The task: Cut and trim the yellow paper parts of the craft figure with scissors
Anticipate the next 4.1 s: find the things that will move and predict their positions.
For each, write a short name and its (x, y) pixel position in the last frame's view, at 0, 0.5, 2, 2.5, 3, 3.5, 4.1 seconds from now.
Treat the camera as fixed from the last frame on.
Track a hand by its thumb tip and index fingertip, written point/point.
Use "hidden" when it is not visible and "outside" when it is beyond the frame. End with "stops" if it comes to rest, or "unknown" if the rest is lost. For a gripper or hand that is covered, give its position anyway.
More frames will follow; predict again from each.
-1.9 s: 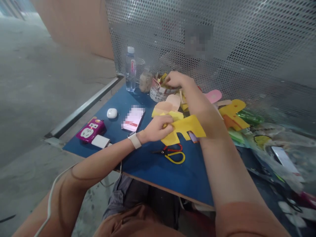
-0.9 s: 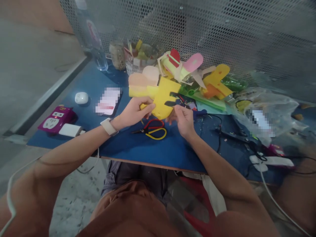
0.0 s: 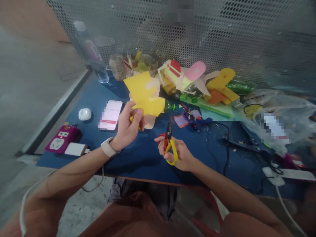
yellow paper sheet: (145, 95) (154, 100) (160, 107) (161, 112) (160, 112) (162, 116) (165, 116)
left hand: (141, 109)/(140, 107) (148, 118)/(152, 110) (157, 124)/(157, 116) (164, 126)/(153, 134) (163, 127)/(153, 135) (166, 132)/(155, 140) (154, 125)/(157, 127)
right hand: (160, 157)/(156, 148) (160, 148)/(162, 152) (163, 143)/(164, 151) (163, 144)/(164, 151) (156, 145)/(161, 150) (162, 144)/(163, 152) (159, 141)/(165, 147)

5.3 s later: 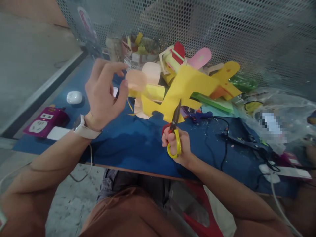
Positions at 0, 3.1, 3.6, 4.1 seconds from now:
yellow paper sheet: (183, 89) (154, 107) (155, 108) (154, 110)
red and yellow handled scissors: (174, 132) (165, 137) stops
left hand: (132, 86)/(129, 65) (159, 109)/(149, 121) (160, 110)/(150, 122) (161, 115)/(152, 124)
right hand: (166, 131)/(166, 139) (155, 136)/(161, 147) stops

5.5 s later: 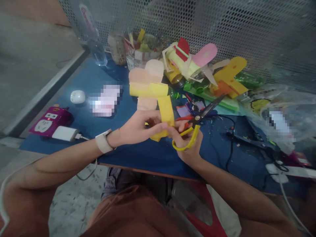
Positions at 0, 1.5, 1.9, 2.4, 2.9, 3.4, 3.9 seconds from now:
yellow paper sheet: (166, 112) (159, 82) (159, 85) (159, 84) (155, 88) (154, 93) (148, 92)
red and yellow handled scissors: (193, 126) (169, 135) (168, 133) (167, 132) (168, 134) (170, 136) (166, 135)
left hand: (173, 128)/(160, 130) (158, 109)/(158, 94) (162, 112)/(161, 98) (161, 110)/(160, 97) (161, 107)/(156, 108) (162, 110)/(154, 115) (160, 105)/(154, 109)
right hand: (163, 125)/(179, 133) (155, 137)/(165, 143) (157, 134)/(165, 143) (155, 133)/(167, 142) (155, 135)/(168, 143) (155, 135)/(170, 141) (153, 133)/(170, 142)

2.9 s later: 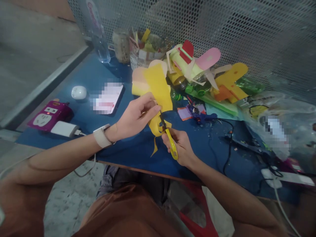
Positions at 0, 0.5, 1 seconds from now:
yellow paper sheet: (159, 88) (158, 92) (152, 91)
left hand: (164, 107)/(159, 108) (165, 110)/(156, 114) (163, 105)/(156, 109)

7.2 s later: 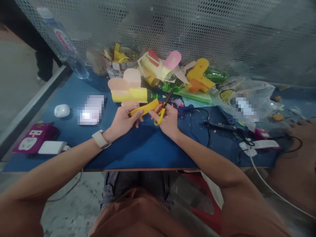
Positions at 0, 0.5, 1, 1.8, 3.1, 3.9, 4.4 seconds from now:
yellow paper sheet: (145, 108) (147, 108) (146, 107) (145, 108) (137, 92) (134, 91) (131, 88)
red and yellow handled scissors: (162, 109) (166, 109) (164, 111) (164, 110) (158, 115) (158, 116) (156, 119)
left hand: (147, 110)/(142, 118) (149, 109)/(145, 118) (148, 109)/(143, 118) (148, 110)/(144, 119) (138, 97)/(136, 109) (136, 95)/(135, 107) (131, 92)/(131, 104)
right hand: (145, 110)/(157, 112) (148, 108)/(159, 111) (146, 109)/(157, 114) (147, 109)/(158, 113) (147, 114)/(154, 119) (150, 111)/(152, 123) (143, 116)/(154, 124)

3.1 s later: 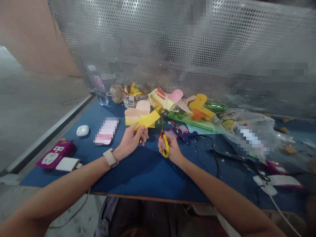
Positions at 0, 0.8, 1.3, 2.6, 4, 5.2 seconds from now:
red and yellow handled scissors: (164, 140) (164, 141) (162, 144) (158, 149) stops
left hand: (149, 124)/(145, 133) (147, 123)/(144, 132) (144, 120)/(142, 129) (153, 131)/(148, 142) stops
right hand: (155, 139)/(161, 143) (157, 136)/(158, 147) (152, 140)/(161, 148) (148, 146)/(155, 154) (148, 146)/(158, 158) (149, 145)/(156, 156)

